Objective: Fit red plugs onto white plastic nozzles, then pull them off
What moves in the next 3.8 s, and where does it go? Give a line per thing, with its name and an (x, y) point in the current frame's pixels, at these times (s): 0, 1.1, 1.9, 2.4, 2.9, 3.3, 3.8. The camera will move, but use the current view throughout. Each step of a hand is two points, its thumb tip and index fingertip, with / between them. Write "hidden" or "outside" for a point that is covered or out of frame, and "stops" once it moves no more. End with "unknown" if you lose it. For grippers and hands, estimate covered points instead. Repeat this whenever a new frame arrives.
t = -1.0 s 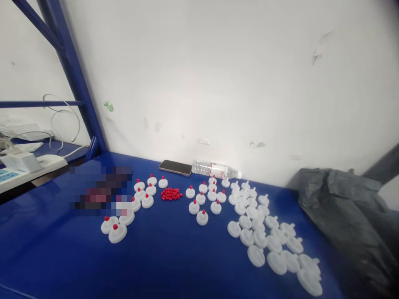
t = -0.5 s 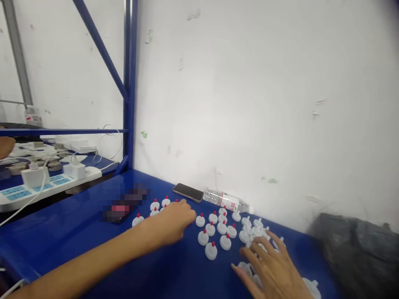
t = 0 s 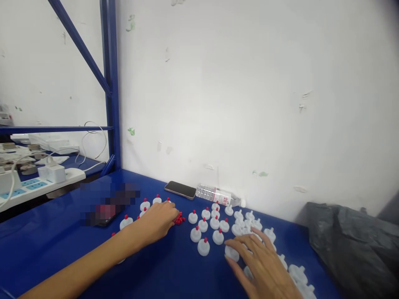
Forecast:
white plastic nozzle: (232, 252) (207, 273) (215, 270) (213, 272) (234, 248) (229, 253) (228, 253)
small red plug: hidden hidden (203, 262) (202, 263) (225, 246) (231, 248) (231, 248)
right hand: (237, 256)/(227, 246) (207, 279)/(206, 263) (216, 281)/(214, 274) (211, 284)/(206, 285) (235, 249)/(227, 242) (231, 248)/(231, 246) (244, 241)/(238, 241)

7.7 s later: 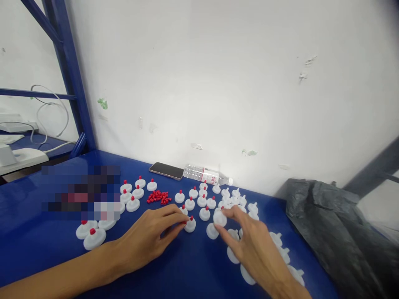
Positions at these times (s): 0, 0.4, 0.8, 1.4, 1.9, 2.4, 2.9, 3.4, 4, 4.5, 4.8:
white plastic nozzle: (219, 218) (201, 237) (203, 235) (200, 248) (203, 241) (202, 242) (207, 236) stops
white plastic nozzle: hidden hidden hidden (232, 209) (232, 209) (232, 209) (232, 209) (230, 208) (229, 211) (196, 248) (200, 243)
small red plug: hidden hidden hidden (188, 242) (195, 236) (203, 233) (211, 231) stops
left hand: (182, 226)/(190, 226) (184, 239)/(201, 235) (185, 240)/(201, 237) (183, 242)/(185, 251) (183, 228)/(186, 235) (162, 205)/(164, 201) (160, 204)/(161, 202) (163, 210)/(162, 212) (173, 215)/(176, 213) (192, 235)/(191, 232) (193, 240)/(191, 239)
right hand: (225, 220)/(222, 215) (203, 244)/(198, 230) (203, 244)/(201, 229) (198, 258)/(197, 243) (201, 244)/(195, 236) (202, 247)/(205, 254) (239, 210)/(232, 205) (233, 217)/(226, 206) (230, 219)/(227, 208) (201, 258)/(190, 250) (206, 259)/(188, 250)

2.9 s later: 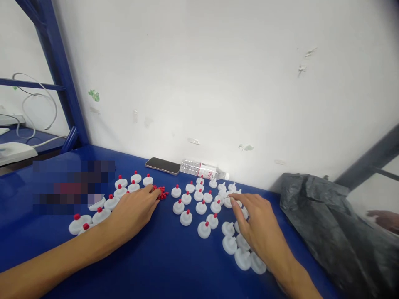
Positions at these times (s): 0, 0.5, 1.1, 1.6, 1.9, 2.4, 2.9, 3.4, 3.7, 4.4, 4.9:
white plastic nozzle: (229, 203) (226, 202) (224, 204) (192, 241) (196, 236) (193, 240) (189, 247) (188, 248) (186, 246) (173, 220) (173, 220)
white plastic nozzle: (228, 228) (228, 228) (228, 228) (228, 228) (228, 228) (228, 228) (228, 228) (228, 228) (228, 228) (209, 248) (193, 263)
small red plug: hidden hidden hidden (186, 224) (186, 228) (184, 233) (181, 239) (178, 230) (177, 226) (174, 215) (174, 215)
left hand: (156, 198)/(157, 197) (159, 205)/(158, 207) (169, 209)/(172, 207) (188, 228)/(186, 225) (189, 233)/(187, 232) (181, 232)/(183, 240) (179, 239)/(178, 249) (179, 239)/(174, 254) (183, 237)/(181, 248) (161, 200)/(162, 203) (160, 201)/(160, 195)
right hand: (234, 203)/(228, 198) (229, 211)/(222, 200) (226, 212)/(223, 202) (197, 250)/(186, 242) (201, 251)/(184, 243) (208, 253)/(192, 254) (199, 257)/(191, 270) (208, 256)/(187, 265) (198, 257)/(183, 264) unknown

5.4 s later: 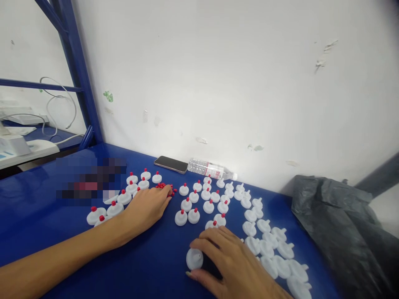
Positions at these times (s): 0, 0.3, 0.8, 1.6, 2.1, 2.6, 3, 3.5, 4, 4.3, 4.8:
white plastic nozzle: (195, 259) (196, 252) (204, 243) (204, 237) (202, 242) (197, 248) (194, 239) stops
white plastic nozzle: (249, 228) (249, 228) (249, 228) (249, 228) (249, 228) (249, 228) (248, 225) (246, 221) (239, 211) (223, 211) (207, 231)
small red plug: hidden hidden hidden (191, 229) (190, 237) (192, 238) (196, 232) stops
left hand: (168, 197)/(169, 194) (172, 195)/(171, 196) (185, 231)/(197, 228) (187, 231)/(196, 227) (185, 237)/(188, 245) (191, 241)/(189, 244) (190, 233)/(195, 231) (171, 194)/(173, 190) (171, 197)/(171, 200) (175, 200)/(177, 202) (186, 239)/(198, 238)
right hand: (193, 273)/(192, 247) (196, 264)/(191, 240) (203, 253)/(200, 228) (207, 245)/(204, 228) (201, 253)/(199, 237) (191, 257)/(197, 239) (242, 210)/(244, 225) (245, 216)/(247, 221) (240, 214)/(238, 208) (228, 221)/(219, 203) (213, 242)/(202, 221)

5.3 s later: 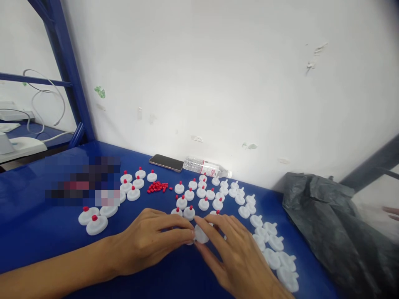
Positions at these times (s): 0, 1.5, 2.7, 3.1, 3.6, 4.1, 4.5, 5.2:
white plastic nozzle: (201, 233) (194, 241) (168, 211) (168, 215) stops
white plastic nozzle: hidden hidden (229, 239) (224, 232) (221, 213) (217, 216) (215, 217) (213, 219)
small red plug: hidden (184, 238) hidden hidden (168, 208) stops
left hand: (183, 239)/(192, 239) (175, 241)/(181, 249) (169, 196)/(172, 200) (172, 192)/(176, 195) (173, 188)/(175, 200) (176, 198)/(173, 205) (178, 201)/(175, 205) (178, 209)/(180, 211)
right hand: (203, 240)/(196, 218) (192, 257)/(189, 234) (227, 233)/(227, 234) (226, 233)/(226, 228) (223, 220)/(223, 209) (219, 223)/(216, 210) (218, 224)/(215, 210) (216, 226)/(213, 213)

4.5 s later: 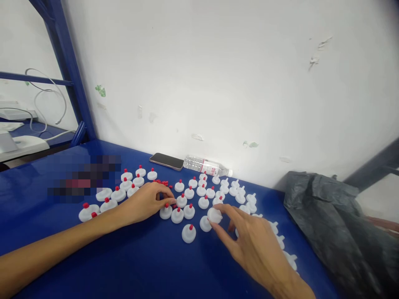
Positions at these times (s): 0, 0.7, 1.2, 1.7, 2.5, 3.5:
white plastic nozzle: (214, 215) (213, 217) (212, 218) (211, 218) (210, 219) (201, 233)
left hand: (178, 200)/(175, 203) (178, 207)/(179, 209) (178, 214)/(179, 214) (177, 214)/(174, 218) (178, 187)/(179, 194) (188, 238)/(196, 238)
right hand: (217, 222)/(214, 208) (215, 224)/(212, 211) (214, 224)/(211, 211) (213, 225)/(210, 211) (212, 228)/(206, 210) (200, 240)/(197, 222)

